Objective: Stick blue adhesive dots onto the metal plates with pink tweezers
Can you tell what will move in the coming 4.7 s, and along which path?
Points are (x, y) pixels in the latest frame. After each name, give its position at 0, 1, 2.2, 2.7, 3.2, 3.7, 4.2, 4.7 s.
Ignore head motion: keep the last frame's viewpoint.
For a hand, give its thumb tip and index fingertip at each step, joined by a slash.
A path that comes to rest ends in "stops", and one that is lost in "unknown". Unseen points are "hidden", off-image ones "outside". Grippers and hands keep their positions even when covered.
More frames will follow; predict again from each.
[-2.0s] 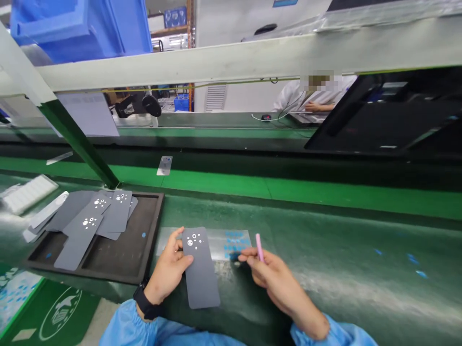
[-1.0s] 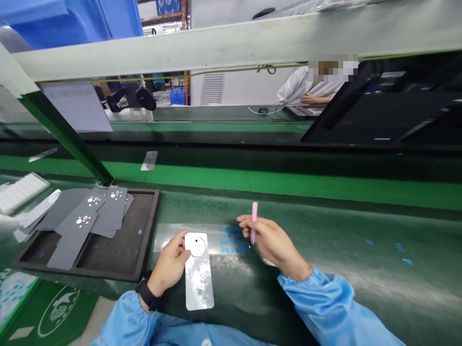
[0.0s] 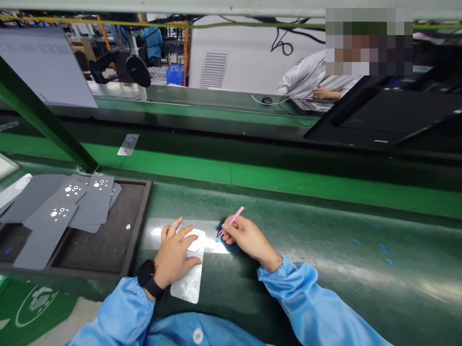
pink tweezers: (231, 222) (213, 223) (213, 223) (213, 223) (213, 222) (209, 220) stops
blue adhesive dot: (217, 240) (198, 241) stops
right hand: (219, 225)/(222, 229) (202, 224)/(205, 229) stops

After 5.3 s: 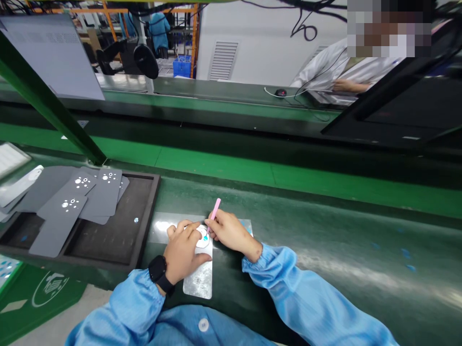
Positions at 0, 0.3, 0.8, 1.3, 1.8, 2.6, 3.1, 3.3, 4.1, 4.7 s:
pink tweezers: (214, 214) (214, 215) (216, 215) (215, 215) (217, 244) (205, 256) (204, 254) (220, 239) (228, 244) (227, 248)
right hand: (206, 220)/(208, 225) (206, 220)/(207, 225) (206, 221)/(207, 225) (207, 221)/(207, 226) (221, 243)/(209, 242) (214, 250)/(202, 243) (215, 251)/(203, 243) (215, 241)/(207, 237) (213, 239)/(211, 245) (212, 241)/(210, 248)

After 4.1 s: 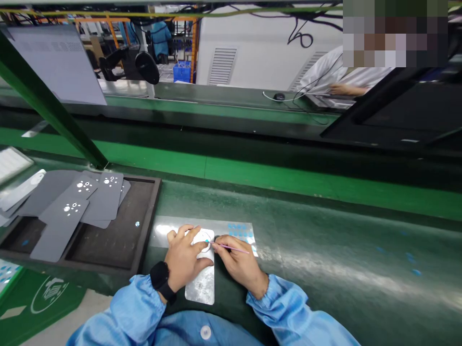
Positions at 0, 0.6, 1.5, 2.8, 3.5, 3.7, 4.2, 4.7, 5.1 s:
pink tweezers: (230, 248) (228, 252) (227, 253) (228, 149) (230, 242) (227, 243) (249, 219) (246, 231) (243, 230)
gray and silver metal plate: (201, 268) (202, 267) (201, 266) (209, 164) stops
gray and silver metal plate: hidden hidden hidden (103, 202) (200, 239) (202, 250) (208, 273) (208, 262) (208, 263)
blue adhesive dot: (207, 241) (208, 243) (207, 241) (214, 153) (214, 155) (214, 155) (214, 155) hidden hidden
left hand: (210, 262)/(208, 247) (210, 262)/(208, 247) (210, 261)/(207, 248) (112, 199)/(99, 194) (176, 246)/(191, 235) (207, 273)/(221, 260) (203, 246)/(205, 226) (201, 248)/(205, 230) (204, 257)/(208, 237)
right hand: (214, 243)/(213, 249) (214, 245)/(212, 252) (214, 246)/(213, 254) (218, 159)/(220, 160) (215, 254)/(216, 218) (212, 253)/(213, 236) (239, 233)/(235, 229) (235, 232)/(236, 235) (231, 233)/(235, 236)

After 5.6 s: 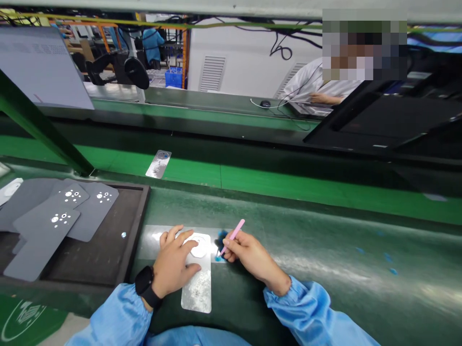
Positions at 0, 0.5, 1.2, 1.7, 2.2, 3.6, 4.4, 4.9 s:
pink tweezers: (231, 237) (217, 226) (218, 228) (218, 227) (222, 230) (223, 252) (224, 255) (205, 231)
gray and silver metal plate: (197, 273) (196, 273) (197, 271) (198, 271) (200, 273) (203, 274) (205, 278) (197, 297)
blue adhesive dot: (217, 259) (204, 248) (203, 248) (203, 245) hidden hidden hidden (202, 247)
left hand: (195, 266)/(198, 248) (198, 269)/(198, 248) (198, 269)/(198, 247) (198, 268)/(200, 249) (198, 270)/(204, 251) (198, 266)/(203, 250) (197, 265)/(203, 250) (205, 291)/(196, 260)
right hand: (220, 239)/(225, 245) (208, 228)/(208, 234) (207, 229)/(209, 235) (208, 230)/(208, 236) (209, 233)/(210, 237) (209, 247)/(207, 253) (212, 250)/(211, 259) (210, 234)/(208, 237)

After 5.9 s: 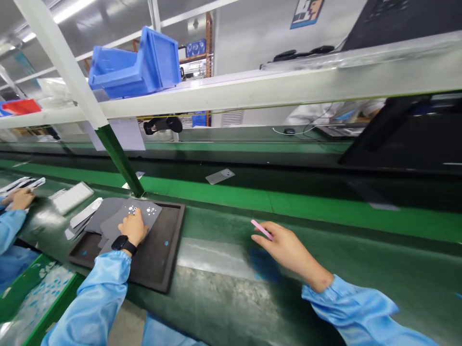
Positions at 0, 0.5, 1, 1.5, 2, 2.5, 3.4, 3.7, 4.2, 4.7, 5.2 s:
pink tweezers: (262, 230) (274, 245) (283, 242) (272, 247) (267, 236) (265, 237) (258, 260) (257, 261) (257, 261) (257, 262) (265, 278)
gray and silver metal plate: (121, 234) (120, 223) (164, 247) (223, 278) (230, 299) (233, 304) (239, 307) stops
blue adhesive dot: hidden hidden hidden hidden hidden (253, 252) (241, 279) stops
right hand: (253, 233)/(252, 233) (264, 251)/(264, 252) (274, 251)/(268, 252) (261, 244)/(260, 253) (255, 237)/(257, 242) (252, 237)/(257, 244) (243, 258)/(247, 266) (243, 259)/(247, 268) (243, 260)/(247, 268) (242, 261)/(246, 267) (247, 274)/(247, 283)

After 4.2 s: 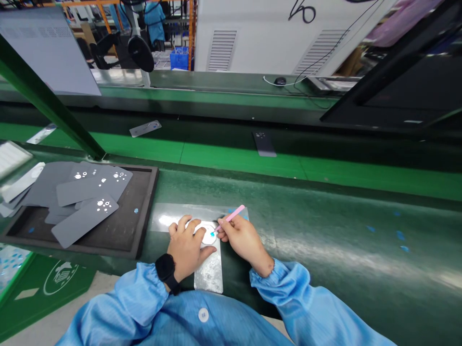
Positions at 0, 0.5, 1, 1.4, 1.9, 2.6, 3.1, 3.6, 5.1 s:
pink tweezers: (230, 218) (229, 219) (235, 233) (233, 237) (234, 242) (232, 244) (233, 244) (242, 238) (200, 126)
gray and silver metal plate: (209, 259) (208, 258) (209, 258) (209, 257) (209, 257) (210, 257) (210, 257) (209, 258) (157, 143)
gray and silver metal plate: (264, 143) (264, 143) (264, 143) (264, 143) (264, 143) (264, 143) (264, 143) (264, 143) (192, 131)
left hand: (213, 248)/(205, 233) (213, 248)/(212, 241) (213, 249)/(212, 240) (212, 248)/(212, 239) (213, 246)/(212, 238) (213, 245)/(212, 237) (213, 244)/(212, 238) (211, 247)/(210, 235) (180, 225)/(176, 214)
right hand: (217, 219)/(219, 225) (216, 220)/(218, 225) (219, 231)/(218, 238) (219, 234)/(217, 238) (220, 235)/(217, 241) (219, 237)/(215, 241) (220, 237)/(217, 243) (226, 231)/(223, 236) (203, 144)/(199, 147)

